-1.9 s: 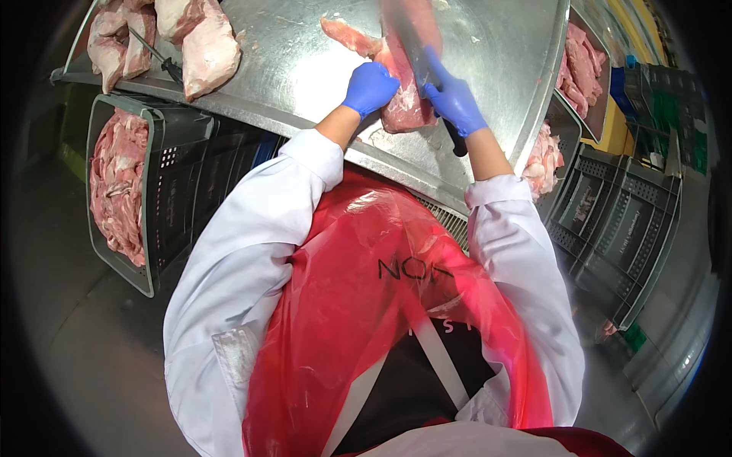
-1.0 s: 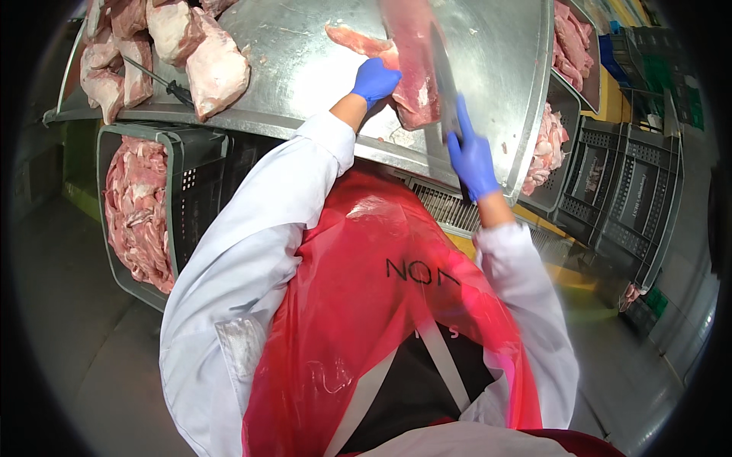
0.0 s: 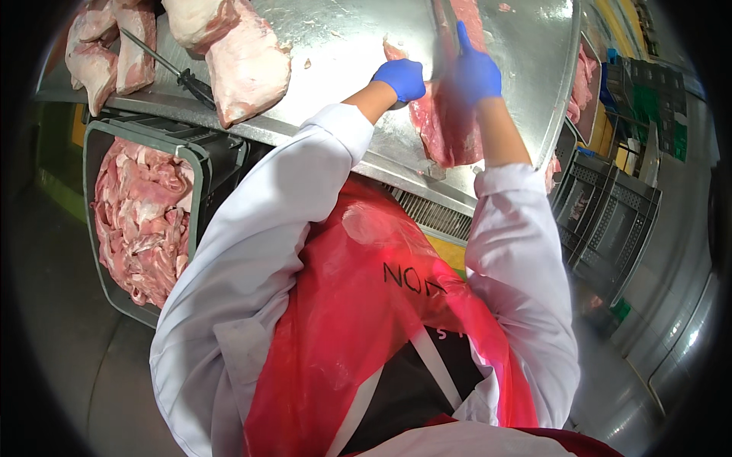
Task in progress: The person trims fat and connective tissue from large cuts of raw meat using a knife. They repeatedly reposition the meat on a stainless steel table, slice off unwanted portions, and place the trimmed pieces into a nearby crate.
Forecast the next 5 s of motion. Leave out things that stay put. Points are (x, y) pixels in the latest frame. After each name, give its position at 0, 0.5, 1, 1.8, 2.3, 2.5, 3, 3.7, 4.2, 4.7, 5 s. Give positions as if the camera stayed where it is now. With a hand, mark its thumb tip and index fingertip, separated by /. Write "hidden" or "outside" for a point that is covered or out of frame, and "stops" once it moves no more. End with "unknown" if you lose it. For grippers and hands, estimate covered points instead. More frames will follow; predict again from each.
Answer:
large black-handled knife: (450, 48) (470, 177) (461, 58) (451, 124) (469, 208) (495, 192) (506, 195) (495, 248) (537, 114) (538, 124) (533, 127)
long pork loin: (462, 80) (462, 80) (462, 80) (462, 80) (462, 80) (462, 80) (462, 80) (506, 71) (477, 67) (481, 65) (482, 82)
ragged strip of meat trimming: (421, 105) (430, 112) (426, 104) (423, 102) (356, 166) (77, 211) hidden hidden hidden hidden hidden
left hand: (420, 82)/(413, 76) (425, 46)/(412, 41) (440, 63)/(430, 65) (413, 59)/(409, 60) (300, 171)/(288, 147) unknown
right hand: (459, 55)/(462, 27) (480, 195)/(484, 157) (466, 88)/(471, 53) (457, 160)/(463, 120) (478, 236)/(482, 208) (494, 215)/(507, 191) (504, 212)/(519, 188) (482, 257)/(499, 250) (527, 129)/(549, 119) (528, 128)/(543, 125) (527, 122)/(543, 117)

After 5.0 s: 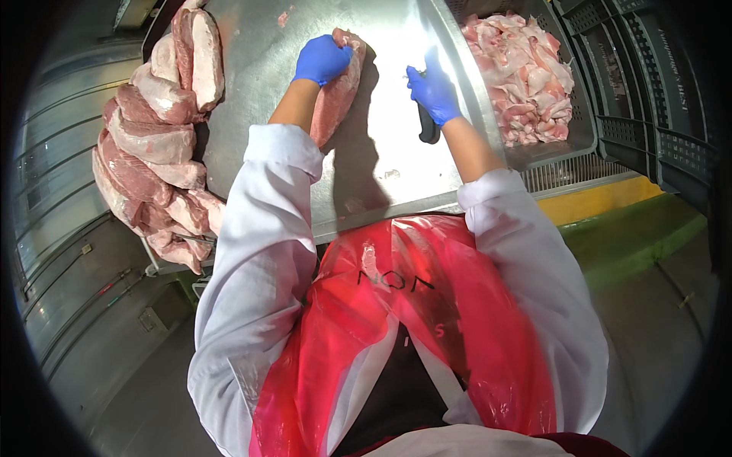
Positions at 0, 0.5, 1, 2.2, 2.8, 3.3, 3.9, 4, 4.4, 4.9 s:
large black-handled knife: (426, 63) (390, 108) (380, 97) (369, 105) (348, 125) (322, 152) (294, 174) (286, 173) (267, 227) (431, 198)
long pork loin: (334, 96) (337, 97) (304, 127) (299, 139) stops
long strip of fat: hidden hidden hidden (355, 80) (355, 76) (358, 70) (338, 60) (333, 59) (355, 40) (303, 187)
left hand: (352, 47)/(337, 53) (349, 46)/(337, 53) (376, 46)/(367, 48) (396, 49)/(385, 46) (382, 40)/(366, 43) (351, 40)/(352, 43) (273, 44)/(266, 64) (262, 52)/(251, 75) (113, 101)/(113, 96) (307, 213)/(288, 207)
right hand: (408, 71)/(428, 37) (381, 114)/(382, 73) (365, 99)/(363, 94) (374, 125)/(376, 105) (352, 143)/(352, 120) (326, 165)/(318, 134) (298, 187)/(293, 159) (294, 190)/(289, 157) (285, 233)/(268, 210) (457, 207)/(419, 178)

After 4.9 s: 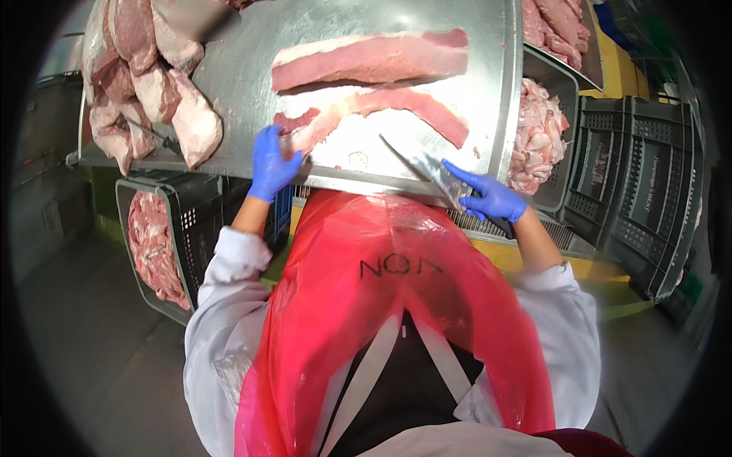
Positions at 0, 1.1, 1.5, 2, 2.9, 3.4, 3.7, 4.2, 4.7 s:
large black-handled knife: (444, 183) (401, 148) (401, 46) (427, 146) (424, 131) (382, 86) (373, 76) (447, 84) (440, 167)
long strip of fat: (372, 105) (394, 120) (394, 120) (403, 107) (350, 106) (365, 110) (360, 106) (303, 112) (339, 107)
reddish end scrap of meat: (293, 123) (125, 220) hidden hidden hidden hidden hidden hidden hidden
small lean meat piece: hidden hidden hidden hidden (385, 96) (344, 68) (336, 63) (399, 61) (434, 109)
left hand: (301, 144)/(286, 128) (128, 235)/(118, 230) (312, 128)/(301, 101) (374, 119)/(371, 118) (325, 116)/(321, 115) (363, 139)/(361, 135) (352, 136)/(351, 133) (272, 134)/(270, 131) (334, 55)/(353, 47)
right hand: (462, 200)/(442, 162) (423, 164)/(409, 137) (410, 63)/(411, 49) (445, 173)/(440, 145) (436, 143)/(429, 119) (398, 106)/(389, 85) (390, 94)/(379, 74) (461, 105)/(452, 84) (460, 171)/(447, 180)

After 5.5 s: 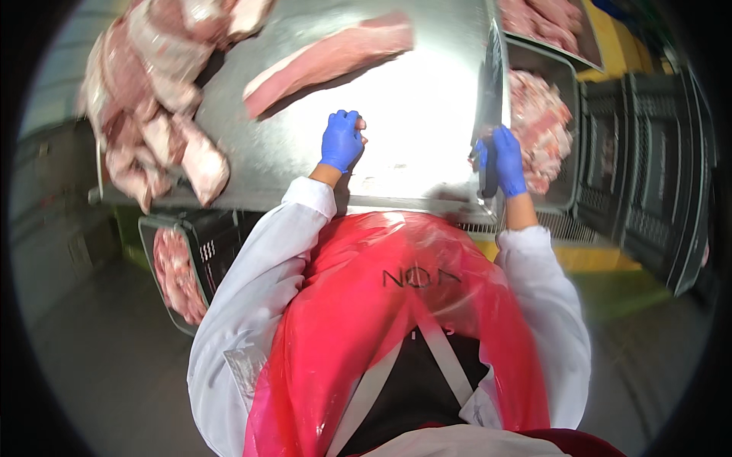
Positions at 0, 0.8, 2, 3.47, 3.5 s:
large black-handled knife: (492, 114) (301, 77) (453, 73) (428, 98) (425, 93)
long pork loin: (329, 61) (329, 61) (384, 89) (394, 102) (395, 102)
small lean meat piece: (359, 126) (164, 234) hidden hidden hidden
left hand: (359, 136)/(358, 124) (176, 225)/(159, 222) (399, 54)/(388, 56) (406, 60)/(397, 53) (409, 60)/(400, 53)
right hand: (493, 127)/(484, 128) (303, 80)/(313, 82) (443, 78)/(445, 82) (435, 121)/(426, 87) (429, 112)/(421, 79)

